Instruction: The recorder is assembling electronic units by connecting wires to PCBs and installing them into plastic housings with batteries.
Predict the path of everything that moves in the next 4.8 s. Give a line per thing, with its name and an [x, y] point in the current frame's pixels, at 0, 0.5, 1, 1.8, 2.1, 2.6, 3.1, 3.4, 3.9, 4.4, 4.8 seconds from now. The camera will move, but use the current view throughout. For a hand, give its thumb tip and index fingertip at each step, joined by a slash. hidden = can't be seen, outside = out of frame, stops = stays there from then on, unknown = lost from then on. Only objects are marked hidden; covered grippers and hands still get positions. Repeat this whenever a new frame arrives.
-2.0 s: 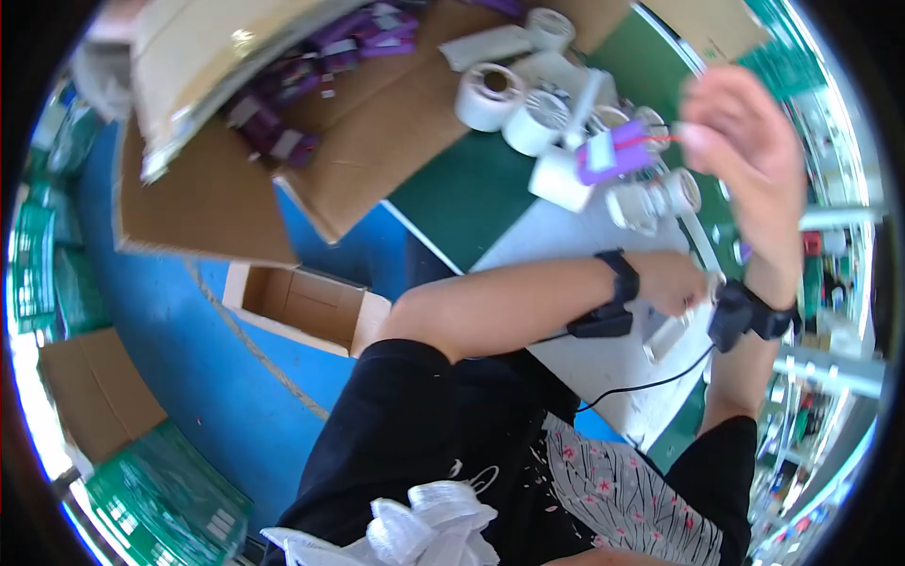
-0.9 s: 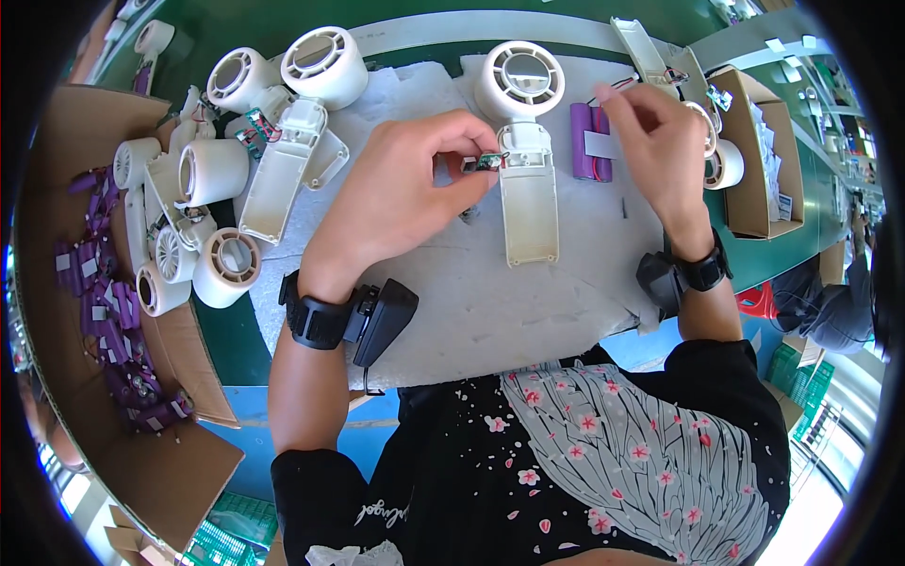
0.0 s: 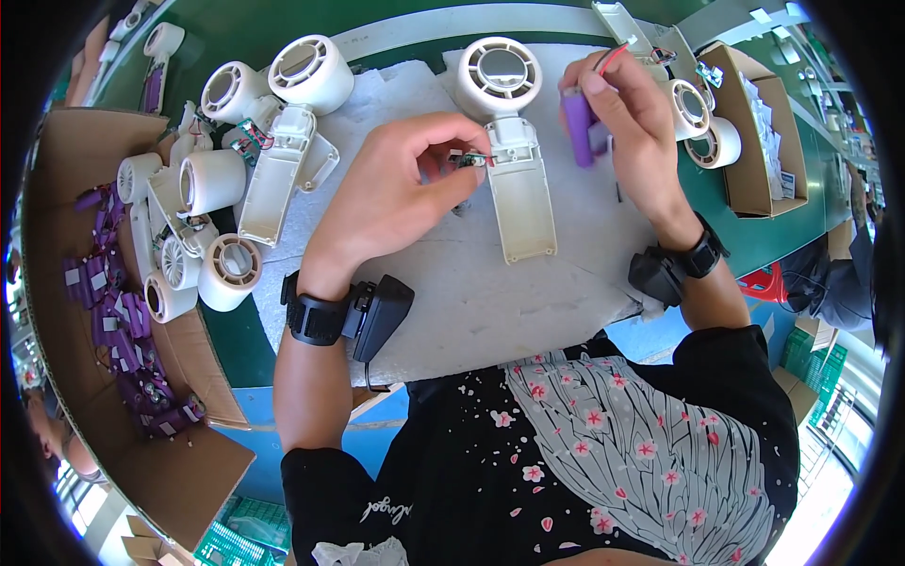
purple two-cell battery pack: [581, 127] [554, 171] [558, 169] [548, 182] [557, 186] [561, 187] [567, 171] [570, 171] [565, 167] [562, 167] [576, 140]
small green circuit board: [468, 160] [480, 161] [486, 163] [495, 176] [504, 163] [500, 175] [515, 155] [516, 156] [510, 152] [512, 148] [516, 155]
left hand: [482, 176]/[483, 156] [484, 182]/[490, 159] [487, 183]/[494, 160] [478, 192]/[499, 172] [500, 194]/[515, 152] [499, 193]/[521, 108] [494, 186]/[515, 120] [498, 183]/[513, 124] [498, 181]/[514, 125] [506, 164]/[518, 123] [499, 163]/[522, 136]
right hand: [575, 87]/[566, 83] [510, 173]/[510, 152] [514, 175]/[512, 159] [524, 187]/[518, 174] [532, 186]/[527, 179] [526, 180]/[518, 161] [530, 166]/[526, 143] [534, 166]/[527, 143] [535, 162]/[526, 136] [533, 161]/[524, 135] [537, 148]/[549, 128]

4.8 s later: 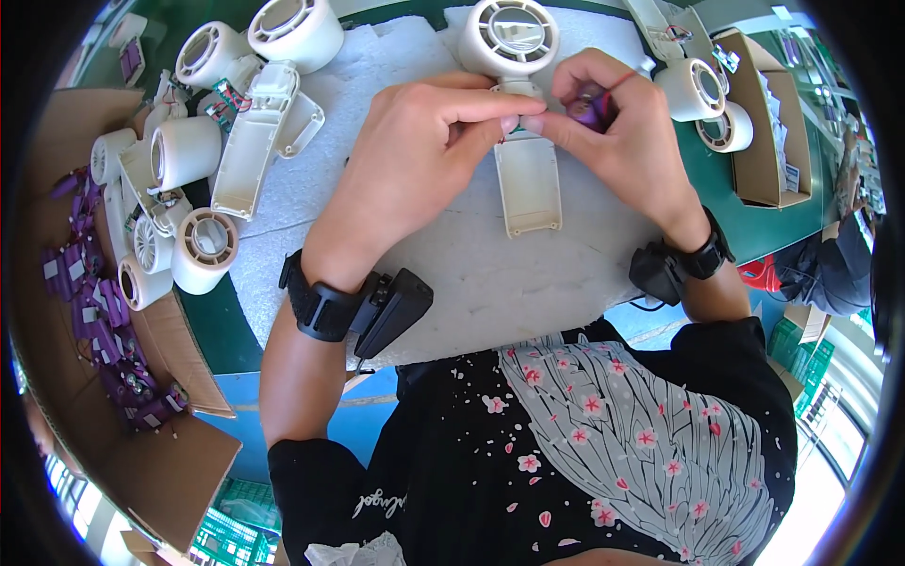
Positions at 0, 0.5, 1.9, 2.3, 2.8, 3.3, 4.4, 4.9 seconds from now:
white handheld fan housing: [519, 113] [516, 116] [507, 96] [502, 96] [504, 98] [506, 98] [513, 110] [512, 106]
purple two-cell battery pack: [593, 109] [602, 148] [590, 144] [593, 153] [583, 159] [579, 159] [593, 167] [600, 151]
left hand: [502, 129]/[528, 102] [494, 149]/[529, 113] [512, 116]/[522, 94] [500, 135]/[522, 88] [493, 138]/[526, 88] [497, 134]/[526, 88] [508, 145]/[528, 107] [499, 139]/[522, 104]
right hand: [544, 116]/[557, 96] [570, 85]/[565, 122] [537, 140]/[539, 134] [536, 149]/[543, 148] [537, 156]/[544, 153] [534, 154]/[542, 152] [534, 144]/[518, 93] [531, 137]/[521, 93]

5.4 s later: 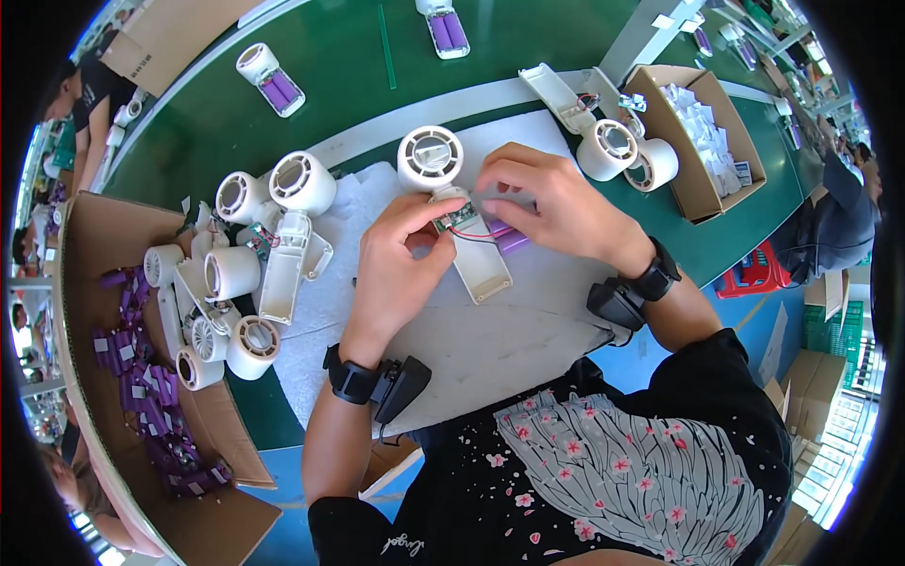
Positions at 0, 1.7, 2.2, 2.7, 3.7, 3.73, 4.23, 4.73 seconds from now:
purple two-cell battery pack: [509, 232] [509, 232] [509, 232] [507, 227] [508, 242] [507, 242] [482, 256] [466, 258]
right hand: [498, 208]/[488, 189] [533, 226]/[539, 222] [608, 156]/[606, 146] [519, 237]/[487, 208] [564, 283]/[484, 206] [564, 286]/[485, 207] [524, 303]/[474, 227] [511, 291]/[470, 237]

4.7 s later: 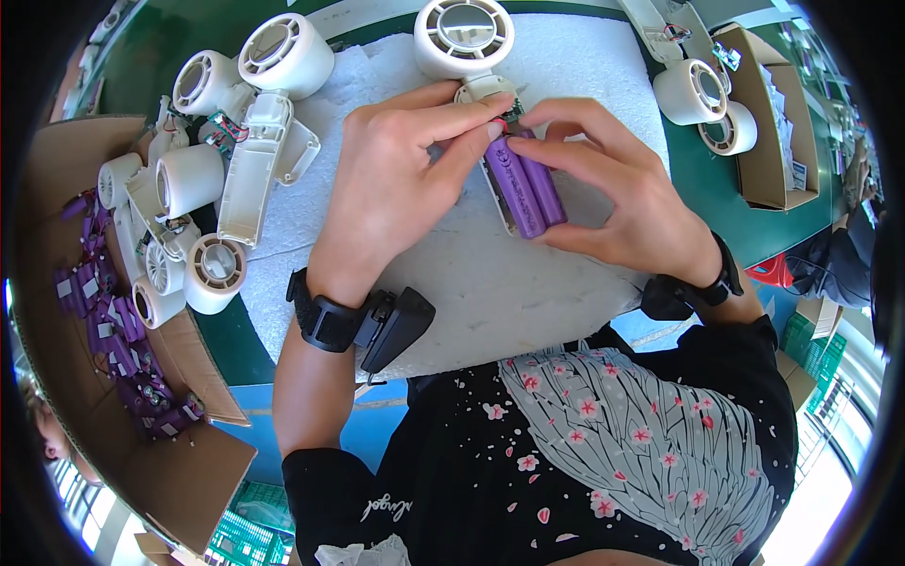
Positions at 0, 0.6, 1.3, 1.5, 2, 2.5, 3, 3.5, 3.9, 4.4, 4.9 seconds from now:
white handheld fan housing: [488, 105] [487, 106] [487, 109] [487, 112] [488, 105] outside outside stops
purple two-cell battery pack: [525, 185] [522, 176] [517, 178] [516, 180] [518, 187] outside outside stops
small green circuit board: [503, 116] [502, 118] [486, 123] [486, 122] [496, 116] hidden hidden hidden hidden hidden hidden
white handheld fan housing: [667, 50] [667, 50] [667, 50] [667, 50] [667, 50] [667, 50] [660, 31] [554, 74] [559, 115] [595, 114] [611, 129]
left hand: [487, 132]/[504, 96] [496, 145]/[508, 97] [506, 169]/[499, 107] [505, 166]/[498, 110] [507, 158]/[506, 97] [490, 116]/[472, 34] [514, 102]/[508, 44] [547, 84]/[524, 45] [559, 110]/[555, 82] [582, 77]/[582, 60] [549, 72]/[550, 56]
right hand: [550, 226]/[518, 151] [550, 222]/[539, 178] [530, 212]/[506, 122] [526, 211]/[497, 118] [542, 218]/[507, 139] [535, 57]/outside [645, 1]/outside [605, 134]/[557, 118] [593, 205]/[562, 187] [237, 388]/[217, 360] [211, 422]/[195, 397]

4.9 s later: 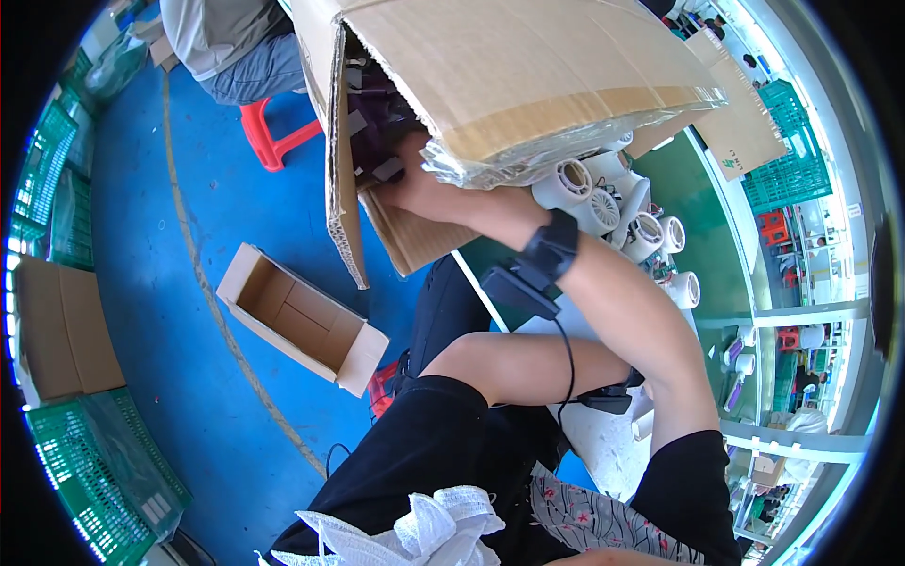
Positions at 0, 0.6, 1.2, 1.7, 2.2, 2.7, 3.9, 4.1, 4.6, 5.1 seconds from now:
white handheld fan housing: [646, 420] [661, 401] [656, 389] stops
purple two-cell battery pack: hidden [745, 338] [666, 409] [649, 423] [643, 421] [655, 423] stops
left hand: [651, 379]/[657, 374] [648, 397]/[651, 397] [637, 399]/[644, 391] [637, 396]/[653, 389] [633, 390]/[648, 397] [635, 395]/[647, 396] [641, 389]/[648, 381] [638, 388]/[650, 380] stops
right hand: [319, 215]/[337, 185] [745, 350]/[731, 321] [647, 402]/[661, 402] [633, 405]/[651, 411] [630, 406]/[645, 406] [638, 407]/[657, 404] [651, 401]/[652, 392] stops

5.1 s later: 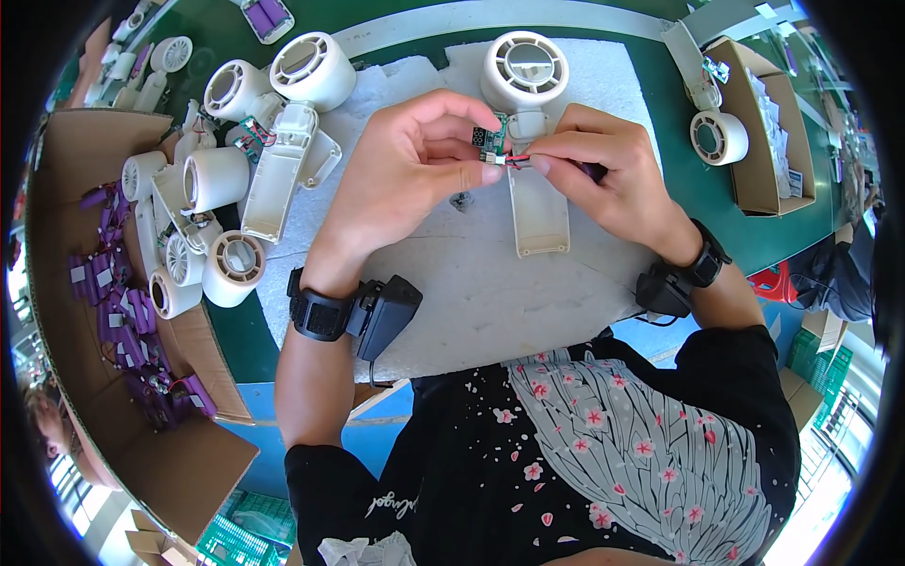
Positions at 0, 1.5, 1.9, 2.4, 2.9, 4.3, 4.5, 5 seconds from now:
white handheld fan housing: [533, 139] [533, 139] [533, 139] [533, 139] [534, 140] [532, 135] [538, 134] [509, 116]
purple two-cell battery pack: [593, 171] [586, 151] [585, 158] [584, 159] [599, 151] [593, 161] [598, 150] [596, 166]
small green circuit board: [491, 139] [533, 139] [538, 138] [538, 141] [531, 137] [534, 140] [544, 158] [518, 127]
left hand: [496, 173]/[497, 130] [500, 161]/[517, 126] [498, 161]/[516, 126] [501, 164]/[513, 139] [523, 177]/[520, 129] [527, 161]/[529, 127] [522, 158]/[542, 140] [495, 135]/[523, 111]
right hand: [547, 164]/[532, 154] [531, 158]/[529, 109] [533, 160]/[524, 111] [533, 159]/[526, 114] [551, 146]/[543, 113] [555, 152]/[548, 124] [558, 150]/[554, 110] [581, 197]/[555, 129]

